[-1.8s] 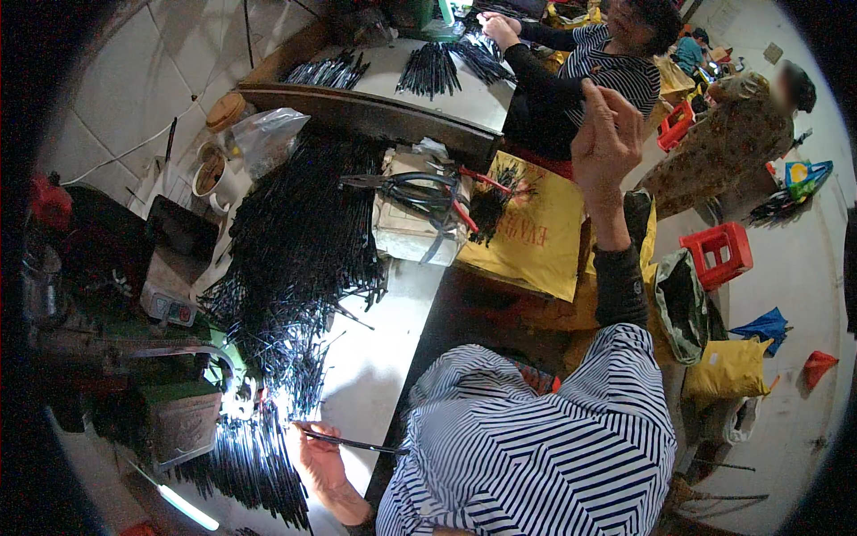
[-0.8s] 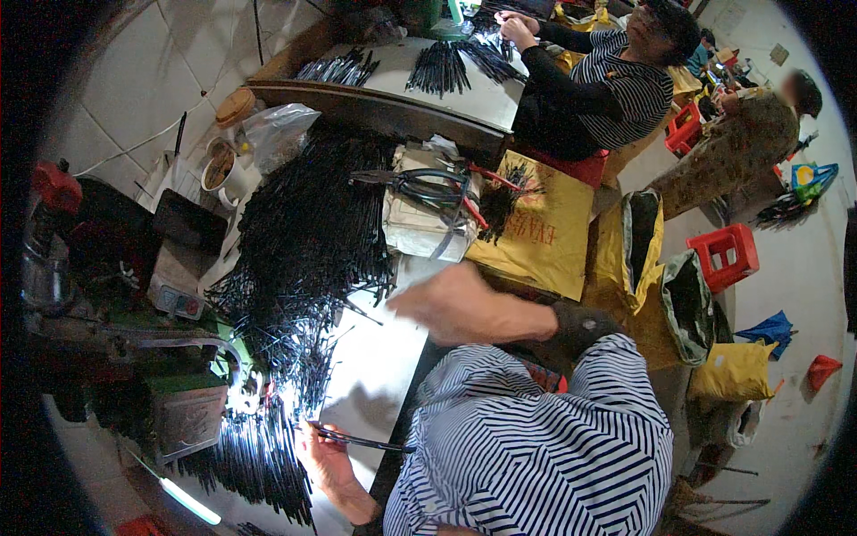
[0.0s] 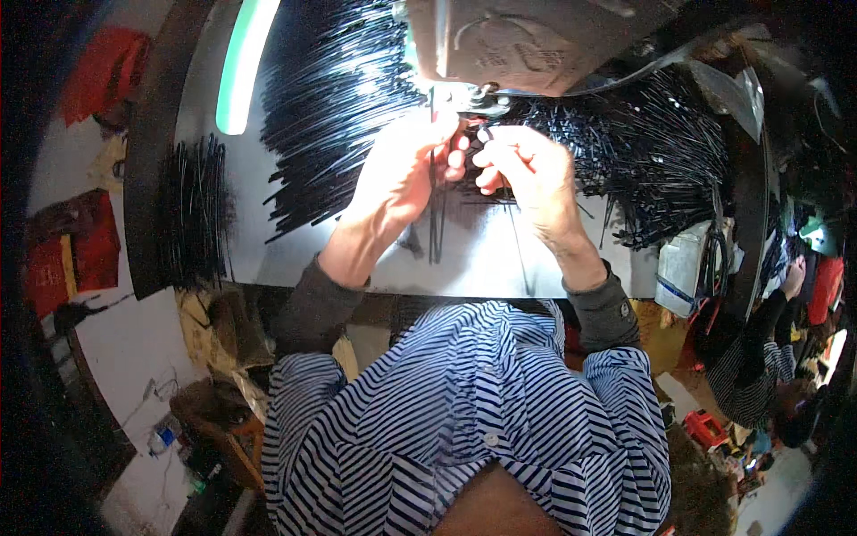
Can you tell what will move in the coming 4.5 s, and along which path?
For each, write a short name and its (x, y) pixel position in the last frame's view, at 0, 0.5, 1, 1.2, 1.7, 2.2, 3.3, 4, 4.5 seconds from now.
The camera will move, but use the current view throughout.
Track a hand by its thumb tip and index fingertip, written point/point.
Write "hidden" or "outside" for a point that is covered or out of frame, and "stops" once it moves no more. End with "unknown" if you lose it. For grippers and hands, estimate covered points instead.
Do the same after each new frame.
folded black umbrella rib assembly: (437, 181) (426, 198) (428, 188) (429, 184) (437, 179) (440, 181) (324, 179) (232, 194) (232, 194)
thin black metal rod: (516, 228) (520, 220) (512, 205) (511, 202) (470, 216) (470, 212) (337, 163) hidden hidden
folded black umbrella rib assembly: hidden hidden hidden hidden hidden hidden hidden (415, 210) (410, 162)
left hand: (449, 123)/(455, 127) (462, 130)/(458, 107) (475, 122)/(470, 103) (477, 118)/(470, 112) (482, 117)/(476, 109) (486, 105)/(480, 101) (332, 93)/(336, 86) (413, 217)/(407, 211) (409, 169)/(412, 155)
right hand: (496, 146)/(484, 141) (488, 123)/(478, 122) (489, 113)/(481, 113) (491, 109)/(481, 108) (471, 154)/(462, 178) (471, 147)/(464, 175) (504, 224)/(502, 206) (472, 206)/(466, 194) (478, 183)/(472, 164)

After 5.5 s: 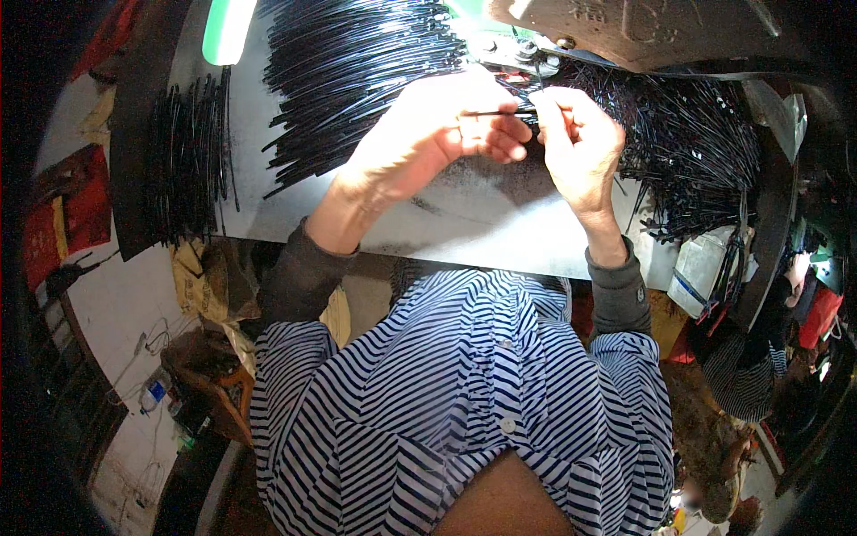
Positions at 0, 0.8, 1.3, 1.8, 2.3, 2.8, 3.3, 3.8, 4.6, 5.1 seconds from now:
folded black umbrella rib assembly: (475, 114) (487, 70) (506, 54) (507, 52) (498, 56) (489, 60) (479, 64) (491, 61) (496, 60) (500, 55)
short black strut with wire link: (532, 107) (525, 88) (533, 67) (532, 63) (510, 119) (488, 176) (539, 170) (539, 108) (544, 100) (555, 96)
left hand: (496, 97)/(516, 112) (488, 76)/(492, 63) (497, 65)/(507, 47) (501, 58)/(502, 45) (515, 100)/(535, 68) (390, 38)/(392, 20) (468, 75)/(488, 50) (475, 83)/(492, 53) (475, 78)/(497, 48) (477, 71)/(501, 42)
right hand: (539, 104)/(535, 97) (519, 106)/(517, 99) (530, 81)/(526, 79) (527, 77)/(523, 72) (528, 67)/(506, 69) (495, 169)/(489, 157) (530, 173)/(535, 172) (516, 102)/(519, 93) (526, 94)/(523, 88) (537, 88)/(531, 80)

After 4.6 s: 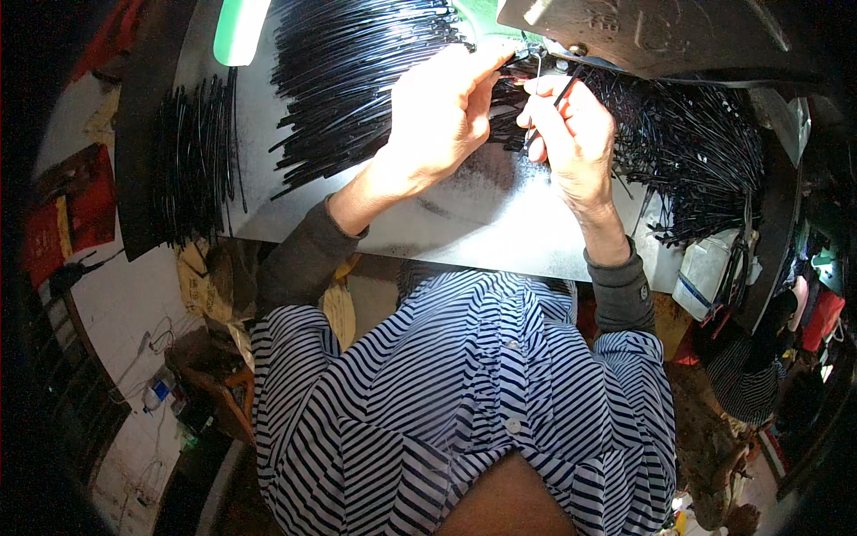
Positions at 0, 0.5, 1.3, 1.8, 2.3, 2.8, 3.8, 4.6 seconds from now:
folded black umbrella rib assembly: (506, 64) (510, 59) (515, 56) (516, 56) (489, 88) (460, 91) (504, 42) (532, 43)
short black strut with wire link: (553, 105) (565, 101) (560, 100) (558, 96) (522, 107) (507, 93) (582, 67) (600, 71)
left hand: (485, 81)/(507, 52) (487, 75)/(512, 46) (493, 68)/(517, 46) (483, 73)/(519, 44) (469, 111)/(472, 119) (421, 113)/(433, 137) (454, 29)/(483, 29) (467, 30)/(493, 31)
right hand: (536, 99)/(532, 92) (546, 92)/(541, 84) (541, 93)/(535, 85) (538, 93)/(534, 84) (553, 92)/(529, 91) (536, 78)/(511, 71) (626, 76)/(597, 67) (639, 90)/(611, 76)

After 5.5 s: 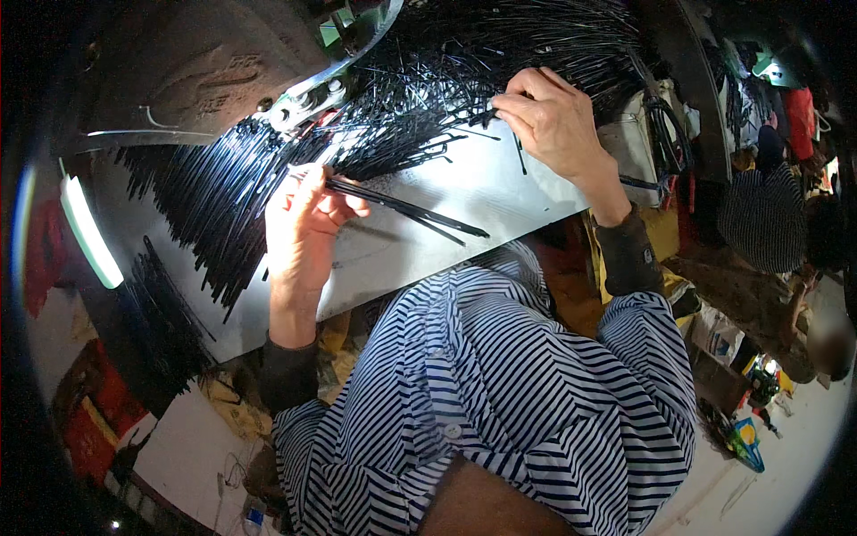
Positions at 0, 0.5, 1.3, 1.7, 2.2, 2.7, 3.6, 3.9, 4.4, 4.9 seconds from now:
folded black umbrella rib assembly: (395, 204) (332, 231) (315, 201) (307, 210) (306, 212) (306, 206) (313, 201) (320, 190) (313, 198) (270, 237)
thin black metal rod: (517, 145) (509, 141) (409, 185) (408, 184) (408, 180) (405, 176) (368, 214) (364, 206) (370, 204) (292, 209)
left hand: (315, 178)/(330, 168) (267, 179)/(284, 177) (309, 130)/(308, 114) (309, 129)/(301, 107) (309, 124)/(299, 106) (317, 113)/(307, 99) (320, 111)/(314, 104) (314, 101)/(314, 111) (316, 94)/(314, 97) (250, 152)/(253, 141)
right hand: (505, 113)/(501, 104) (477, 108)/(477, 100) (331, 113)/(333, 115) (329, 112)/(328, 115) (333, 103)/(328, 101) (335, 94)/(330, 95) (331, 161)/(346, 194) (323, 144)/(340, 179) (324, 133)/(333, 175) (355, 141)/(355, 150)

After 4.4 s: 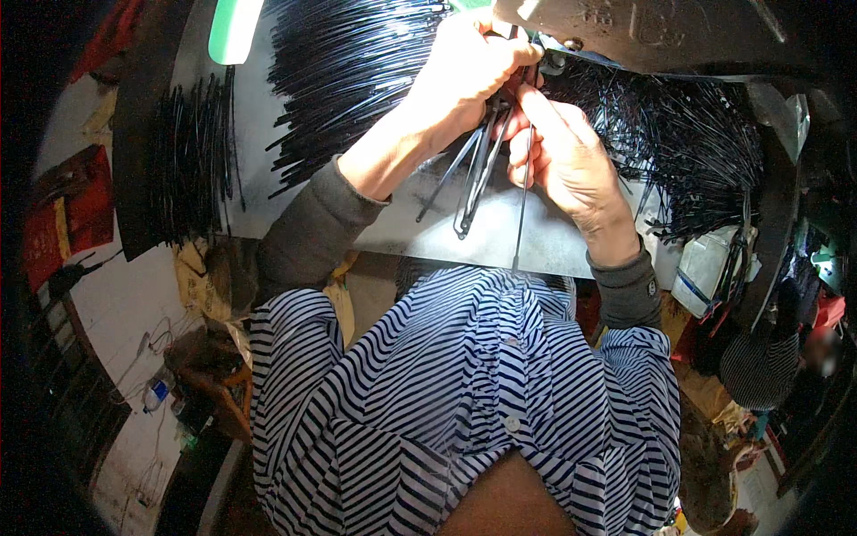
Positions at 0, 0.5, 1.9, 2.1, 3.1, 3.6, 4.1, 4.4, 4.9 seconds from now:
folded black umbrella rib assembly: (487, 141) (419, 146) (235, 136) stops
thin black metal rod: (526, 181) (452, 135) hidden hidden hidden hidden hidden hidden hidden
folded black umbrella rib assembly: hidden hidden (454, 165) (444, 160) (489, 144) (485, 85) (493, 73) (512, 66) (519, 56)
short black strut with wire link: hidden hidden hidden (546, 160) (590, 164) (520, 133) (517, 83) (530, 75) (541, 67)
left hand: (541, 56)/(537, 57) (454, 54)/(456, 47) (435, 176)/(449, 160) (436, 188)/(435, 155) (478, 153)/(492, 133) (476, 98)/(486, 76) (486, 92)/(498, 61) (496, 83)/(514, 52) (503, 65)/(518, 47)
right hand: (528, 93)/(506, 132) (547, 120)/(534, 125) (573, 147)/(563, 136) (562, 176)/(548, 163) (588, 161)/(593, 152) (524, 153)/(522, 138) (517, 106)/(516, 94) (534, 93)/(527, 84) (541, 83)/(532, 73)

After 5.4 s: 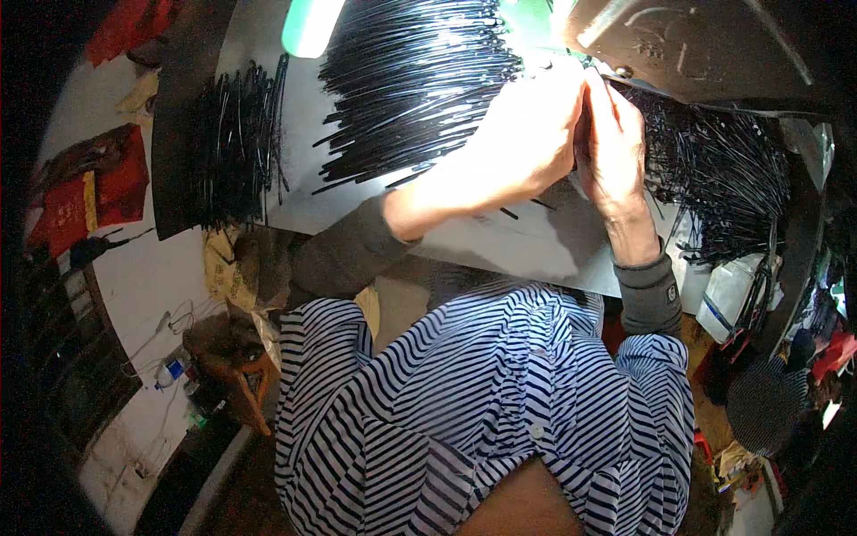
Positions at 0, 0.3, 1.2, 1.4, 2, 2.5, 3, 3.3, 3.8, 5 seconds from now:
folded black umbrella rib assembly: hidden hidden (536, 81) (537, 76) (558, 78) (562, 78) (565, 77) (566, 76) (566, 75) (528, 97)
short black strut with wire link: (554, 140) (535, 176) (588, 151) (588, 134) (596, 125) (598, 118) (601, 118) (602, 116) (603, 118) (561, 125)
left hand: (567, 114)/(590, 67) (461, 21)/(457, 14) (529, 96)/(540, 75) (524, 85)/(538, 64) (533, 85)/(553, 64) (552, 83)/(569, 61) (553, 82)/(568, 57) (553, 84)/(567, 60) (544, 82)/(567, 59) (498, 125)/(499, 136)
right hand: (594, 76)/(569, 78) (540, 153)/(531, 147) (566, 147)/(569, 135) (563, 128)/(564, 119) (570, 122)/(569, 113) (571, 115)/(571, 107) (575, 115)/(572, 106) (575, 116)/(573, 106) (576, 116)/(574, 107) (592, 119)/(564, 107)

